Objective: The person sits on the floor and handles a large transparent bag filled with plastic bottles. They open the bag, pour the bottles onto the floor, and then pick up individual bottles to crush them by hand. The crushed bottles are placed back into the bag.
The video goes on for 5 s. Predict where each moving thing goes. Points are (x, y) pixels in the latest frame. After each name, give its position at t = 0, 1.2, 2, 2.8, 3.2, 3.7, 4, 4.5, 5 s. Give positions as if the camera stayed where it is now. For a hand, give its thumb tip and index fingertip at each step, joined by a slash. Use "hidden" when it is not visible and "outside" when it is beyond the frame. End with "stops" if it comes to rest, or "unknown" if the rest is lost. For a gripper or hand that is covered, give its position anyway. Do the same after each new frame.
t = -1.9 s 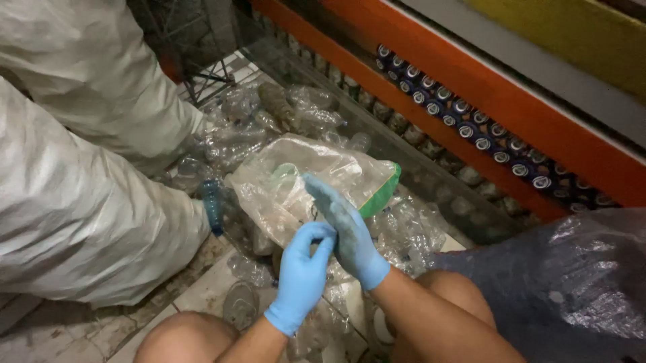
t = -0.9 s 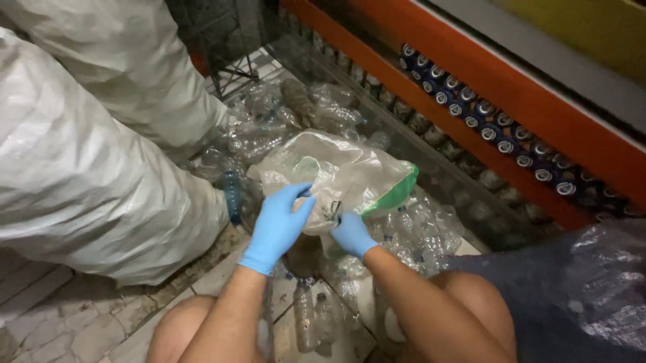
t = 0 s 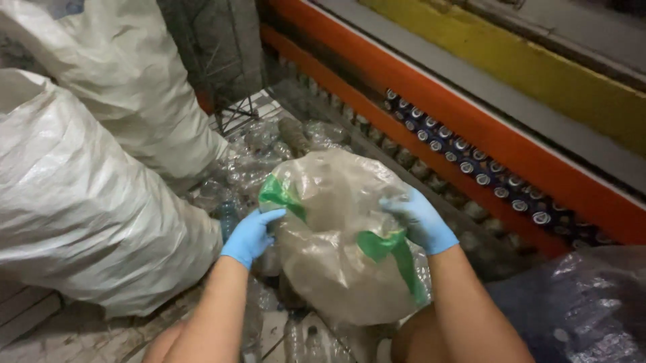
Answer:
translucent plastic bag with green trim: (341, 234) (288, 199) (286, 210) (289, 219) (291, 219) (297, 206) (299, 207) (297, 213) (290, 212)
left hand: (281, 217)/(270, 196) (259, 205)/(258, 194) (237, 217)/(217, 186) (223, 208)/(226, 199) (223, 212)/(205, 186) (218, 186)/(216, 177) (225, 209)/(228, 193) (225, 192)/(211, 175) (224, 187)/(220, 183)
right hand: (378, 202)/(378, 185) (337, 201)/(334, 197) (361, 196)/(363, 196) (368, 189)/(360, 183) (366, 193)/(368, 173) (375, 185)/(372, 175) (373, 177)/(366, 171) (373, 196)/(377, 177) (362, 196)/(357, 195)

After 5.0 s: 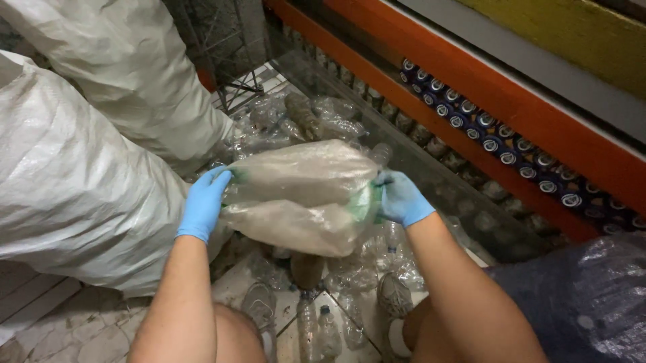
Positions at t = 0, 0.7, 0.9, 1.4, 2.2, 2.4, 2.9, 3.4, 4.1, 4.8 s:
translucent plastic bag with green trim: (301, 197) (314, 195) (316, 175) (308, 183) (309, 187) (315, 175) (313, 188) (317, 196) (314, 178) (303, 195)
left hand: (231, 172)/(227, 166) (247, 187)/(230, 173) (228, 161)/(222, 161) (250, 190)/(257, 182) (250, 204)/(237, 182) (241, 176)/(234, 174) (261, 198)/(256, 179) (261, 202)/(246, 184) (266, 181)/(257, 165) (243, 194)/(232, 188)
right hand: (377, 179)/(372, 178) (405, 160)/(404, 156) (406, 149)/(405, 147) (383, 176)/(381, 164) (386, 178)/(389, 161) (392, 167)/(399, 147) (383, 165)/(377, 169) (390, 190)/(396, 162) (374, 171)/(372, 168) (378, 184)/(375, 175)

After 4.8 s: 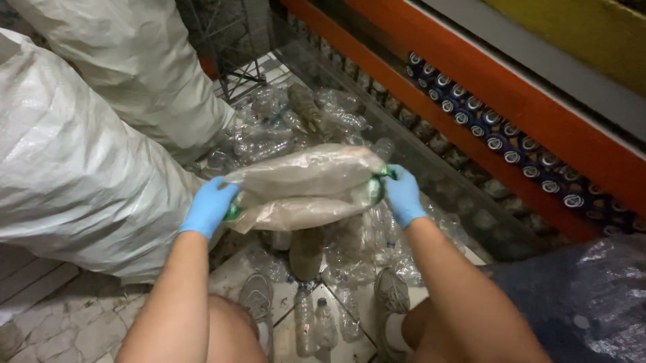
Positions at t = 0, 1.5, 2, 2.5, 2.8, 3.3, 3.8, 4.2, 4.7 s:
translucent plastic bag with green trim: (305, 188) (315, 194) (320, 200) (330, 204) (312, 187) (269, 187) (239, 237) (227, 258) (208, 287)
left hand: (244, 185)/(233, 178) (272, 161)/(255, 160) (303, 176)/(240, 145) (268, 176)/(248, 155) (263, 177)/(253, 155) (190, 211)/(180, 189) (150, 233)/(140, 210) (182, 271)/(175, 263) (168, 324)/(134, 335)
right hand: (380, 179)/(378, 170) (358, 205)/(367, 191) (344, 186)/(338, 174) (395, 174)/(393, 166) (373, 163)/(385, 140) (314, 200)/(322, 198) (309, 237)/(323, 189) (287, 227)/(294, 212) (243, 238)/(240, 230)

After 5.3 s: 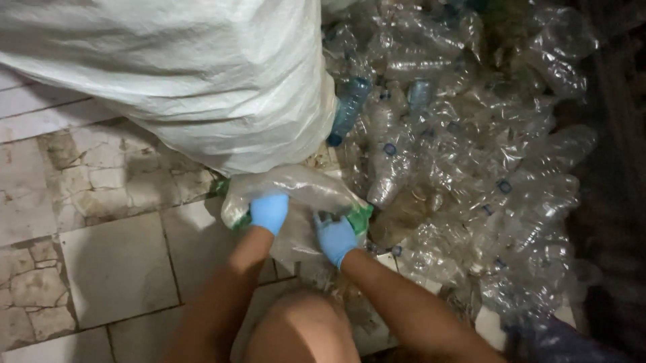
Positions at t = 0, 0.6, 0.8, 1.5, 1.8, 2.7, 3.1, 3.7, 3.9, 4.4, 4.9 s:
translucent plastic bag with green trim: (295, 212) (300, 211) (304, 196) (290, 198) (304, 209) (297, 208) (305, 219) (369, 293) stops
clear plastic bottle with blue neck ring: hidden hidden hidden hidden hidden (376, 250) (442, 260) (589, 301) (573, 291) (616, 260) (589, 224)
left hand: (280, 202)/(285, 189) (279, 205)/(280, 207) (285, 210)/(285, 206) (304, 199)/(288, 184) (316, 197)/(297, 193) (311, 245)/(316, 234) (332, 182)/(321, 175) (336, 204)/(343, 193) (530, 291)/(508, 210) (589, 282)/(584, 252) (561, 271)/(552, 243)
right hand: (324, 230)/(316, 220) (317, 206)/(316, 209) (342, 183)/(339, 181) (335, 214)/(326, 198) (349, 241)/(371, 227) (378, 253)/(382, 251) (480, 262)/(481, 248) outside/(642, 296) outside/(638, 291) outside outside

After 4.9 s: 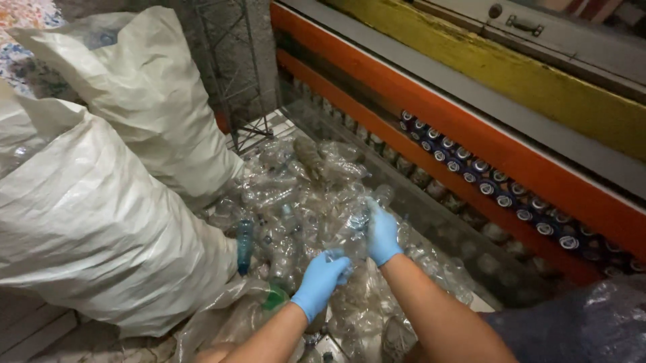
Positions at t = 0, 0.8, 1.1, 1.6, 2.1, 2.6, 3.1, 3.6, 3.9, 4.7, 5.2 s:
clear plastic bottle with blue neck ring: (348, 232) (354, 246) (339, 230) (345, 240) (326, 257) (321, 259) (321, 259) (315, 257) (322, 251) (312, 242) (311, 229)
left hand: (347, 262)/(346, 251) (357, 282)/(364, 273) (336, 265)/(343, 257) (350, 278)/(360, 265) (315, 227)/(317, 225) (319, 229)/(317, 226) (312, 219)/(317, 224) (307, 220)/(310, 222) (327, 230)/(324, 230) (309, 221)/(305, 224) (304, 221)/(306, 223)
right hand: (368, 198)/(362, 204) (352, 208)/(358, 226) (350, 199)/(340, 209) (343, 214)/(341, 212) (322, 226)/(320, 224) (326, 223)/(320, 227) (321, 225)/(312, 234) (323, 228)/(316, 228) (330, 224)/(324, 229) (314, 233)/(308, 235) (317, 228)/(316, 239)

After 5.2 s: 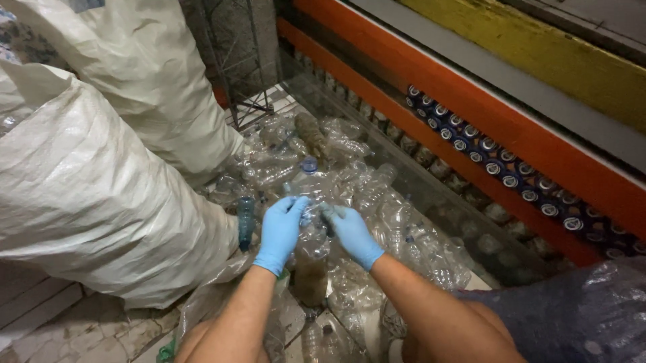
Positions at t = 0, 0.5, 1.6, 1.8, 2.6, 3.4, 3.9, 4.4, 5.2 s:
clear plastic bottle with blue neck ring: (312, 207) (311, 203) (313, 190) (317, 184) (316, 180) (316, 179) (308, 184) (289, 189) (279, 202)
left hand: (305, 198)/(307, 200) (297, 191)/(306, 197) (314, 205)/(315, 207) (322, 210)/(321, 212) (315, 205)/(319, 208) (318, 209)/(320, 200) (316, 211)/(316, 208) (299, 194)/(302, 182) (285, 191)/(300, 187)
right hand: (319, 206)/(317, 216) (325, 204)/(322, 221) (320, 204)/(316, 220) (326, 204)/(328, 227) (310, 218)/(317, 215) (326, 205)/(322, 220) (317, 211)/(322, 222) (307, 224)/(308, 237) (298, 231)/(303, 247)

